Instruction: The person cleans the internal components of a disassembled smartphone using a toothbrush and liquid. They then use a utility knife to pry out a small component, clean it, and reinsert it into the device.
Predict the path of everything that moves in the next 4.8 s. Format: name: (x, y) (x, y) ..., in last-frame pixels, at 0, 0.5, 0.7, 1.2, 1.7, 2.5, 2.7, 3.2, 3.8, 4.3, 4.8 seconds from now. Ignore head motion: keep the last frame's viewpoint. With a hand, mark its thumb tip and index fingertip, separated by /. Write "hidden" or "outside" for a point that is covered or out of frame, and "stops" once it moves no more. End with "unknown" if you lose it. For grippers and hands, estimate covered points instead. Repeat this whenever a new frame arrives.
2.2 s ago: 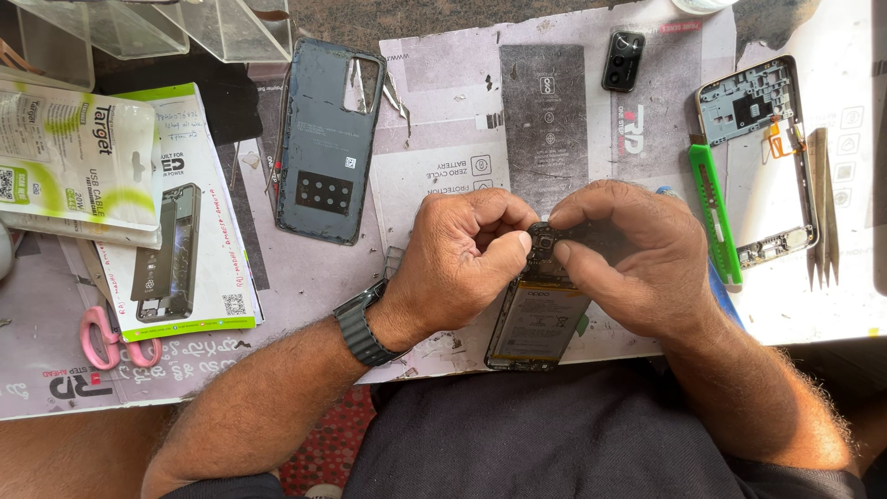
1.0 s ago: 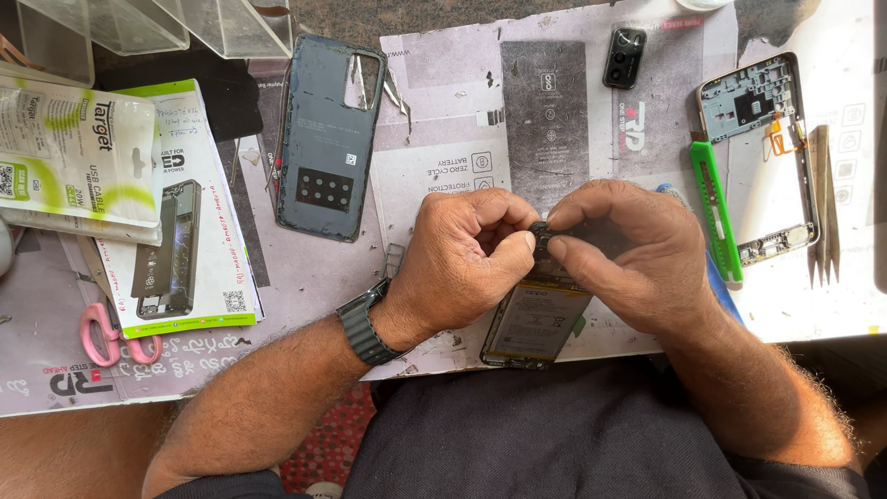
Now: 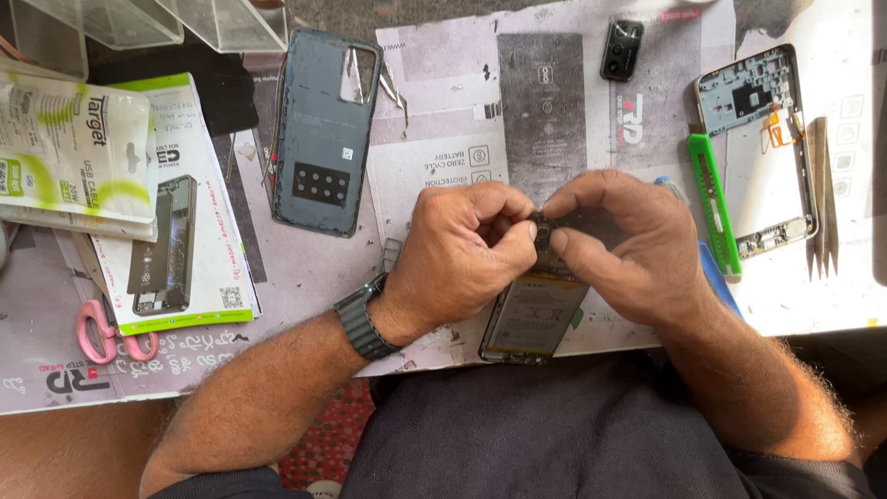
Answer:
opened smartphone with exposed battery and circuit board: (539, 290) (537, 284) (530, 275) (534, 286) (531, 282) (505, 277) (491, 279) (485, 273) (481, 274) (481, 270) (480, 266)
green utility knife: (714, 202) (714, 202) (714, 202) (714, 202) (714, 202) (714, 202) (714, 202) (727, 196) (612, 287) (680, 224) (646, 299)
left hand: (530, 227)/(537, 233) (528, 250)/(549, 224) (518, 242)/(544, 206) (525, 215)/(540, 222) (531, 196)/(531, 218) (512, 319)/(526, 220) (498, 320)/(529, 222) (483, 311)/(527, 232) (473, 307)/(526, 251) (478, 293)/(529, 250) (486, 320)/(527, 247)
right hand: (561, 237)/(553, 214) (568, 205)/(571, 186) (625, 186)/(641, 177) (550, 205)/(542, 178) (549, 204)/(546, 177) (728, 248)/(745, 229) (718, 271)/(733, 259) (722, 205)/(741, 209) (627, 303)/(604, 293) (690, 258)/(672, 226) (645, 309)/(632, 273)

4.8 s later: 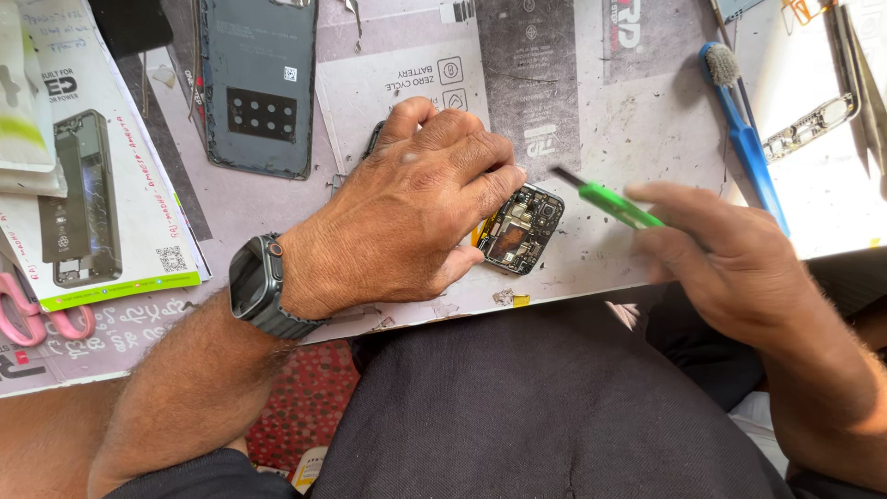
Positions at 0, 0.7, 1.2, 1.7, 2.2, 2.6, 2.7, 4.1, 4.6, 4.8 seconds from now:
opened smartphone with exposed battery and circuit board: (467, 198) (470, 203) (468, 203) (464, 204) (464, 201) (465, 199) (463, 197) (462, 182) (486, 188) (491, 187)
green utility knife: (651, 226) (686, 249) (688, 215) (682, 209) (684, 201) (684, 204) (694, 202) (637, 161) stops
blue toothbrush: (746, 140) (746, 140) (746, 140) (746, 140) (746, 140) (746, 140) (746, 140) (746, 140) (774, 99) (797, 101)
left hand: (477, 259)/(519, 172) (473, 264)/(517, 184) (475, 272)/(519, 184) (473, 275)/(517, 184) (474, 274)/(518, 185) (473, 271)/(515, 186) (471, 271)/(513, 186) (478, 224)/(509, 171) (524, 217)/(546, 176) (624, 91)/(634, 41)
right hand: (650, 238)/(636, 200) (643, 227)/(642, 204) (624, 227)/(623, 199) (623, 226)/(621, 197) (636, 214)/(625, 195) (640, 213)/(630, 194) (654, 208)/(644, 190) (817, 112)/(841, 94) (762, 123)/(774, 126) (789, 113)/(810, 119)

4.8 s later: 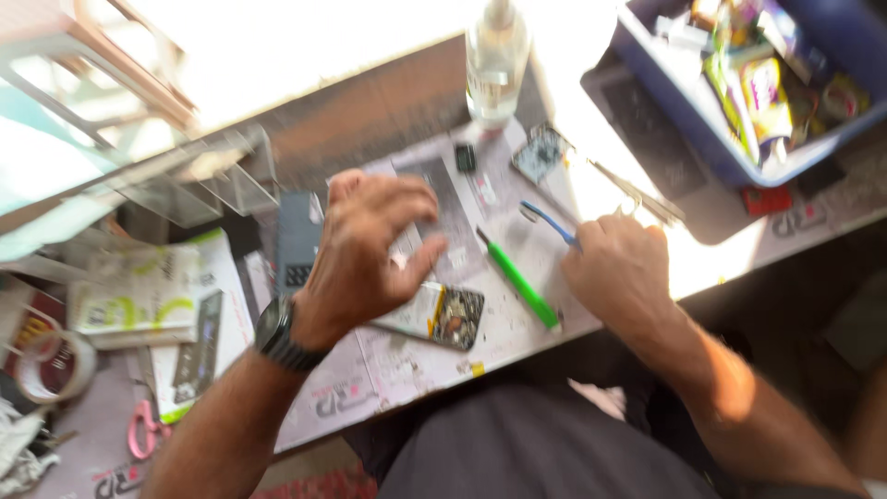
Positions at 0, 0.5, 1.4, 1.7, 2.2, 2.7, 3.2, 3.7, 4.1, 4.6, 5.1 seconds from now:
opened smartphone with exposed battery and circuit board: (424, 310) (424, 310) (424, 310) (424, 310) (424, 310) (396, 317) (399, 313) (407, 322) stops
blue toothbrush: (570, 237) (531, 88) (524, 96) (525, 94) (536, 253) (502, 287) (507, 284) (495, 271) (488, 285) (470, 315) (480, 318)
left hand: (437, 243)/(429, 225) outside outside outside (429, 263)/(433, 247) (446, 312)/(435, 306) (439, 301)/(429, 313) (435, 297)/(432, 293) (429, 305)/(428, 299) (373, 265)/(375, 265) (385, 266)/(385, 268)
right hand: (574, 244)/(586, 244) (525, 111)/(531, 74) (515, 102)/(519, 64) (529, 100)/(520, 65) (540, 269)/(530, 230) (501, 303)/(495, 270) (509, 303)/(503, 269) (498, 293)/(492, 259) (476, 316)/(472, 275) (465, 318)/(450, 286) (472, 324)/(451, 278)

